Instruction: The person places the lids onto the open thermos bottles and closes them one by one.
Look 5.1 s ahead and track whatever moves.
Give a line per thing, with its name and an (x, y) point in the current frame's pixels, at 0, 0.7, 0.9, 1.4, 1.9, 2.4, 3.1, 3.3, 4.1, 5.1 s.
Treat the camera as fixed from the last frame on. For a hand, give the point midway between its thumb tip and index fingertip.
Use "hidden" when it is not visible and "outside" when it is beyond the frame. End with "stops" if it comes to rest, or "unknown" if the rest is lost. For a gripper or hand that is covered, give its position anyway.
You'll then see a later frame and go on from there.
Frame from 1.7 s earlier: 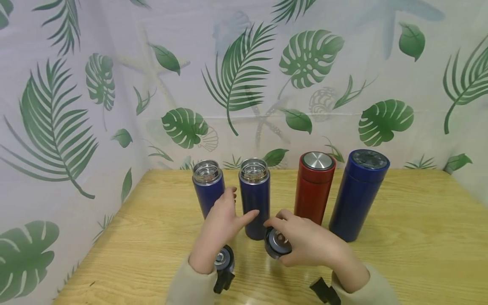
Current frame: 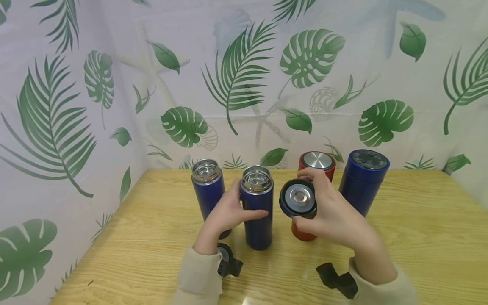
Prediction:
blue thermos bottle: (258, 211) (264, 224) (266, 226) (267, 233) (267, 233) (266, 235) (267, 237) (268, 237) (268, 236) (272, 234)
blue thermos lid: (298, 198) (303, 192) (304, 191) (303, 189) (289, 187) (272, 190) (268, 198) (268, 198) (268, 198) (272, 195)
left hand: (264, 191) (273, 203) (273, 206) (274, 212) (272, 208) (273, 202) (273, 200) (273, 198) (274, 200) (279, 199)
right hand: (301, 191) (304, 186) (305, 186) (303, 184) (293, 183) (277, 184) (271, 193) (273, 189) (275, 186) (277, 183)

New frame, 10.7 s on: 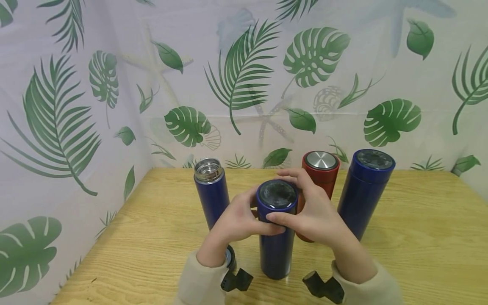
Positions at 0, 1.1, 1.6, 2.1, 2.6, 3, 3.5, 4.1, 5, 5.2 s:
blue thermos bottle: (277, 240) (275, 237) (274, 232) (275, 234) (273, 239) (270, 235) (267, 233) (266, 228) (263, 205) (262, 204)
blue thermos lid: (277, 200) (276, 199) (275, 192) (276, 195) (273, 198) (269, 194) (267, 194) (265, 191) (260, 168) (261, 167)
left hand: (286, 203) (284, 201) (281, 197) (282, 199) (282, 201) (277, 197) (275, 196) (275, 201) (262, 181) (257, 179)
right hand: (279, 191) (279, 189) (276, 187) (274, 186) (278, 187) (272, 188) (271, 187) (288, 178) (293, 176) (293, 177)

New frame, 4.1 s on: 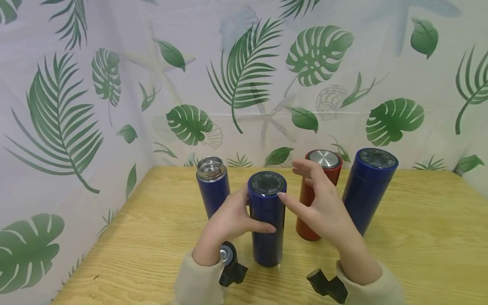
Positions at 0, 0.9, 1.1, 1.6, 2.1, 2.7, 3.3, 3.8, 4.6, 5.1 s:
blue thermos bottle: (268, 227) (265, 204) (258, 201) stops
blue thermos lid: (267, 190) (263, 167) stops
left hand: (277, 200) (264, 180) (259, 178) (251, 180) (232, 182) (199, 184) (197, 183) (200, 184) (199, 173) (209, 171)
right hand: (291, 177) (295, 175) (295, 175) (290, 180) (278, 187) (255, 189) (233, 193) (220, 223) (222, 251) (229, 244)

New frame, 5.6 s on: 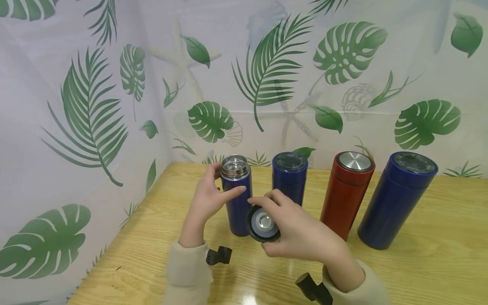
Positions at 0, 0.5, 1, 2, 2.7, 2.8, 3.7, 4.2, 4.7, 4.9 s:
blue thermos bottle: (239, 198) (238, 196) (246, 210) (278, 232) (280, 233) (280, 233) (283, 238) (286, 243) (286, 246) (287, 247)
blue thermos lid: (265, 223) (270, 190) (287, 177) (295, 185) (283, 195) (283, 195) (285, 200) (288, 205) stops
left hand: (242, 173) (242, 172) (251, 185) (284, 203) (287, 199) (287, 199) (292, 202) (294, 207) stops
right hand: (264, 216) (274, 189) (288, 173) (296, 182) (282, 191) (281, 191) (281, 191) (284, 194) (283, 198) (282, 201)

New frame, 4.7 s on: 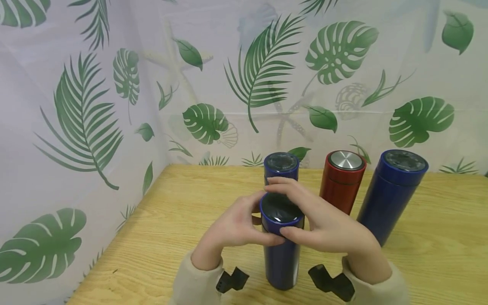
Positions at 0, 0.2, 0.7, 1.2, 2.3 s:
blue thermos bottle: (281, 249) (283, 250) (284, 250) (283, 253) (252, 229)
blue thermos lid: (281, 213) (283, 211) (285, 211) (285, 214) (249, 192)
left hand: (288, 212) (289, 211) (292, 213) (292, 217) (264, 194)
right hand: (276, 202) (275, 204) (279, 200) (279, 203) (291, 196)

